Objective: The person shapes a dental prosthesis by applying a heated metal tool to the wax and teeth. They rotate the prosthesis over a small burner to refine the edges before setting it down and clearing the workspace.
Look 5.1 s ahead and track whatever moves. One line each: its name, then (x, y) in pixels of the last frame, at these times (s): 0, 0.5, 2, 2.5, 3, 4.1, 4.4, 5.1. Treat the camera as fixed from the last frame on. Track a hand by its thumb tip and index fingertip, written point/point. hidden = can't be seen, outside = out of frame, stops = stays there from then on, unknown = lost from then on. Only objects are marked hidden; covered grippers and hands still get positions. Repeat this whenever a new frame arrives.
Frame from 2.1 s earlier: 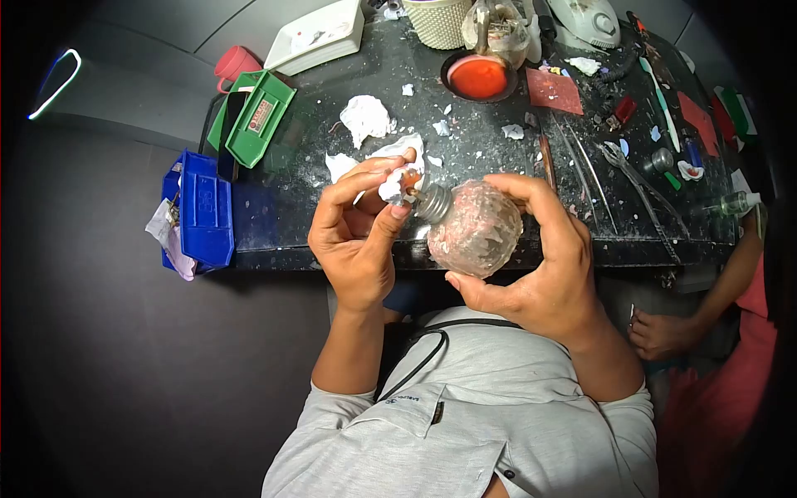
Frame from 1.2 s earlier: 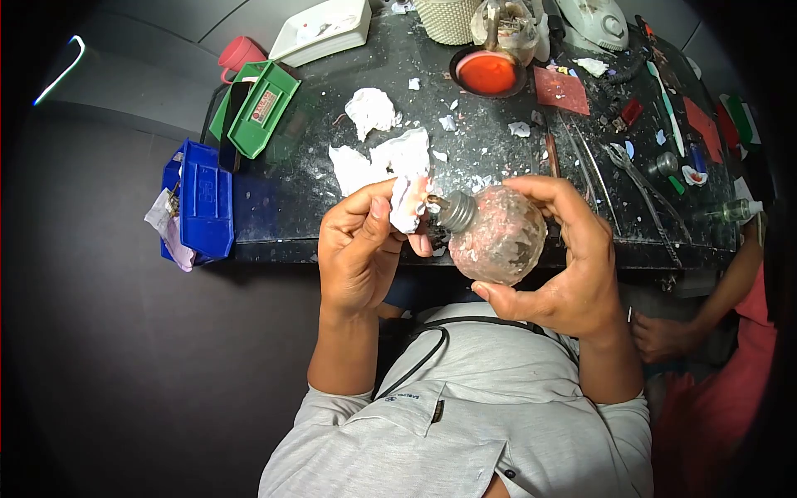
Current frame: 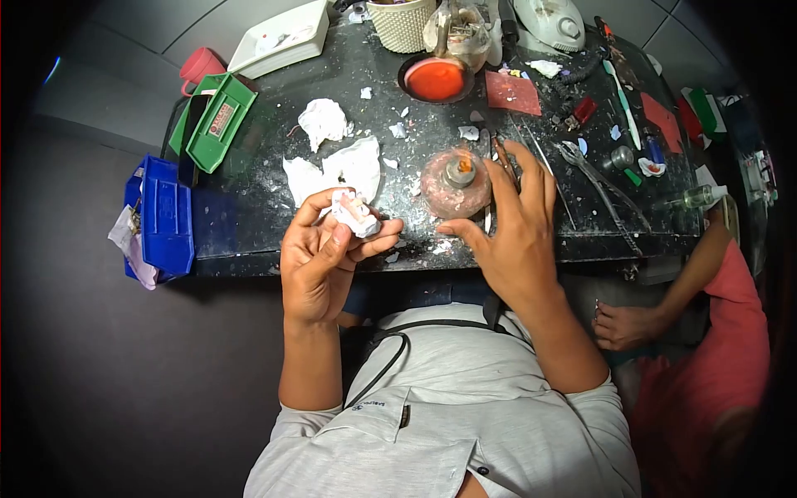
white dental cast with pink wax and teeth: (355, 213) (372, 224) (362, 231) (378, 246) stops
metal wax spatula with flat tip: (555, 181) (555, 170) (540, 179) (514, 211) (464, 247) stops
left hand: (340, 225)/(348, 189) (360, 237)/(362, 190) (358, 250)/(340, 245) (399, 277)/(345, 262) (397, 278)/(348, 263) (402, 284)/(345, 267) (398, 276)/(349, 267) (402, 276)/(350, 266)
right hand: (455, 218)/(497, 161) (569, 182)/(565, 165) (558, 184)/(562, 163) (539, 214)/(540, 191) (486, 249)/(493, 227) (487, 251)/(491, 232) stops

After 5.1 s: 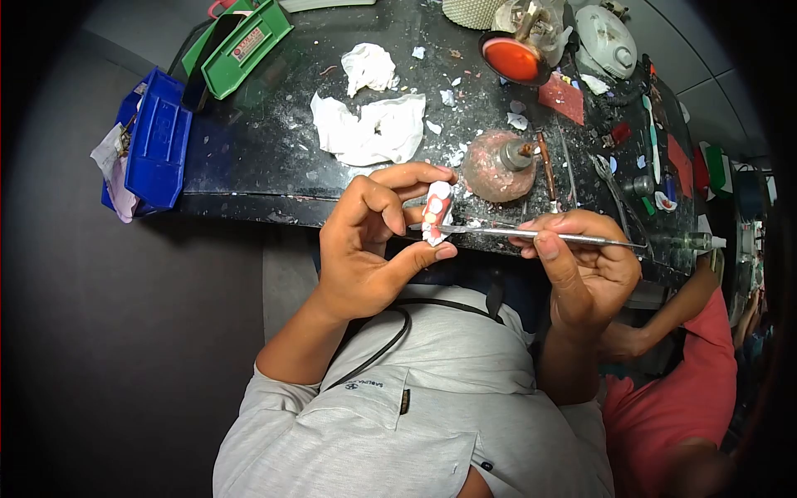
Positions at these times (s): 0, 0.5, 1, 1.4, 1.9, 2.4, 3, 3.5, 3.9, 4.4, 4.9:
white dental cast with pink wax and teeth: (436, 213) (430, 212) (430, 208) (420, 205) (430, 209) (436, 217) (436, 217) (435, 220) (442, 269) (433, 340) (403, 208)
metal wax spatula with flat tip: (545, 235) (588, 183) (627, 122) (629, 123) (623, 167) (534, 241) (532, 238) (627, 171) (618, 179) (619, 190) (583, 174)
left hand: (446, 247)/(397, 224) (440, 250)/(389, 219) (441, 250)/(386, 214) (433, 247)/(376, 211) (442, 248)/(387, 213) (447, 252)/(400, 225) (447, 255)/(397, 225) (443, 257)/(395, 226) (442, 309)/(383, 265) (419, 395)/(369, 333) (380, 232)/(373, 196)
right hand: (540, 240)/(554, 223) (602, 194)/(606, 174) (622, 125)/(631, 109) (633, 128)/(638, 111) (637, 172)/(641, 153) (541, 247)/(557, 229) (535, 241)/(552, 224) (637, 162)/(632, 163) (632, 167)/(627, 173) (633, 175)/(629, 189) (573, 182)/(603, 158)

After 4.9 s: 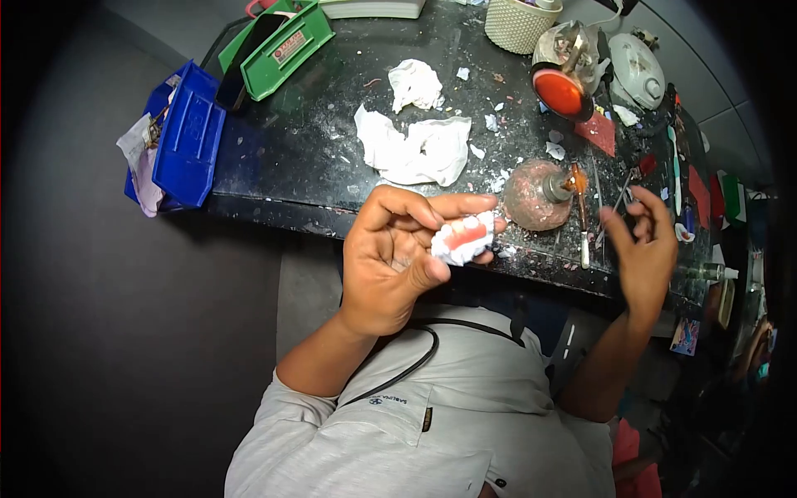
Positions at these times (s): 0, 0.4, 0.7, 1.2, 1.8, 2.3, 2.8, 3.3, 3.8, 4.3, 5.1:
white dental cast with pink wax and teeth: (463, 238) (447, 200) (434, 183) (439, 188) (441, 189) (436, 190) (441, 190) (426, 186) (437, 189) (426, 187) (423, 234)
round glass spirit burner: (538, 194) (538, 194) (539, 218) (492, 248) (495, 246) (520, 240) (497, 249) (520, 237) (499, 248) (522, 235) (502, 270)
left hand: (443, 261)/(432, 222) (424, 219)/(422, 190) (410, 204)/(405, 172) (418, 212)/(392, 147) (427, 217)/(397, 157) (397, 199)/(408, 192) (411, 209)/(407, 194) (392, 193)/(394, 197) (414, 208)/(401, 202) (398, 194)/(397, 192) (386, 178)/(427, 217)
right hand: (604, 214)/(632, 192) (526, 230)/(572, 173) (511, 250)/(558, 188) (475, 291)/(514, 204) (477, 294)/(514, 202) (498, 277)/(542, 200) (478, 289)/(522, 205) (496, 275)/(539, 199) (481, 286)/(522, 210) (497, 270)/(535, 203) (489, 310)/(518, 226)

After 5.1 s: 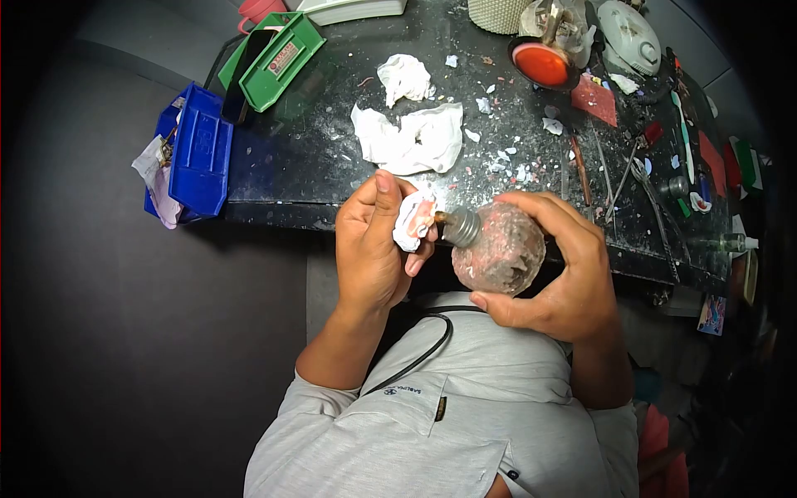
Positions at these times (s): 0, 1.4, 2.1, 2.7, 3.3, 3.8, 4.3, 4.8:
white dental cast with pink wax and teeth: (415, 219) (431, 201) (437, 204) (437, 204) (435, 203) (439, 209) (425, 191) (425, 193)
round glass spirit burner: (498, 249) (541, 234) (516, 252) (516, 249) (520, 244) (517, 244) (537, 228) (513, 246)
left hand: (372, 170)/(418, 202) (414, 220)/(445, 169) (430, 235)/(440, 164) (432, 235)/(441, 160) (417, 227)/(437, 163) (439, 246)/(439, 165) (378, 193)/(434, 161) (384, 204)/(433, 162)
right hand: (487, 291)/(508, 203) (525, 277)/(552, 192) (500, 296)/(525, 208) (500, 293)/(528, 204) (504, 292)/(531, 206) (501, 290)/(525, 205) (517, 268)/(545, 193) (498, 289)/(526, 206)

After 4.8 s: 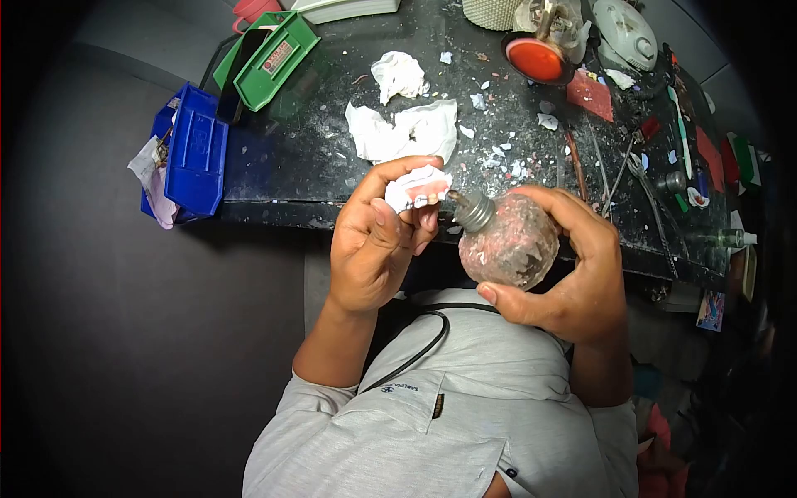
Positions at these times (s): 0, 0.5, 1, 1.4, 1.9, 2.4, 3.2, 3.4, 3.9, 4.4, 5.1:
white dental cast with pink wax and teeth: (418, 189) (401, 167) (410, 172) (411, 181) (426, 188) (457, 215) (468, 245) (465, 247) (462, 252) (462, 252) (487, 279)
round glass spirit burner: (508, 242) (548, 211) (540, 207) (521, 169) stops
thin metal carving tool: hidden hidden hidden hidden hidden (579, 189) (576, 192) (578, 197) (578, 203) (599, 222) (629, 284)
left hand: (376, 200)/(426, 159) (352, 172)/(425, 149) (373, 184)/(418, 155) (363, 183)/(423, 169) (387, 178)/(430, 160) (447, 223)/(460, 180) (465, 263)/(473, 207) (469, 269)/(475, 209) (465, 275)/(469, 216) (457, 269)/(469, 199) (472, 272)/(504, 235)
right hand: (493, 285)/(521, 201) (532, 248)/(554, 182) (522, 245)/(548, 175) (498, 200)/(551, 148) (626, 223)/(640, 207) (582, 214)/(597, 203) (587, 215)/(591, 204) (592, 221)/(594, 208) (578, 223)/(586, 221) (615, 230)/(613, 218) (603, 278)/(611, 257)

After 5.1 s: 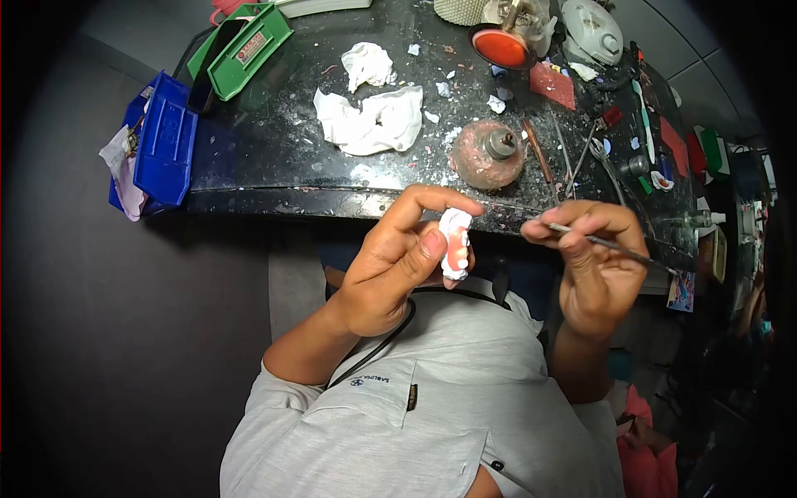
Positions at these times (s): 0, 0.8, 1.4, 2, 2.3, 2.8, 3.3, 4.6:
white dental cast with pink wax and teeth: (456, 244) (457, 249) (458, 246) (465, 226) (467, 227) (460, 252) (449, 259) hidden
thin metal carving tool: (598, 242) (554, 277) (556, 271) (632, 248) (563, 299) (551, 298) (543, 314) (546, 305)
left hand: (441, 234)/(471, 202) (442, 235)/(469, 209) (444, 235)/(468, 213) (450, 234)/(453, 196) (463, 253)/(441, 206) (444, 231)/(473, 214) (439, 235)/(474, 233) unknown
right hand: (572, 237)/(578, 219) (501, 261)/(497, 245) (499, 254)/(498, 239) (604, 257)/(583, 231) (522, 260)/(538, 224) (504, 289)/(513, 262) (480, 295)/(485, 280) (480, 290)/(484, 275)

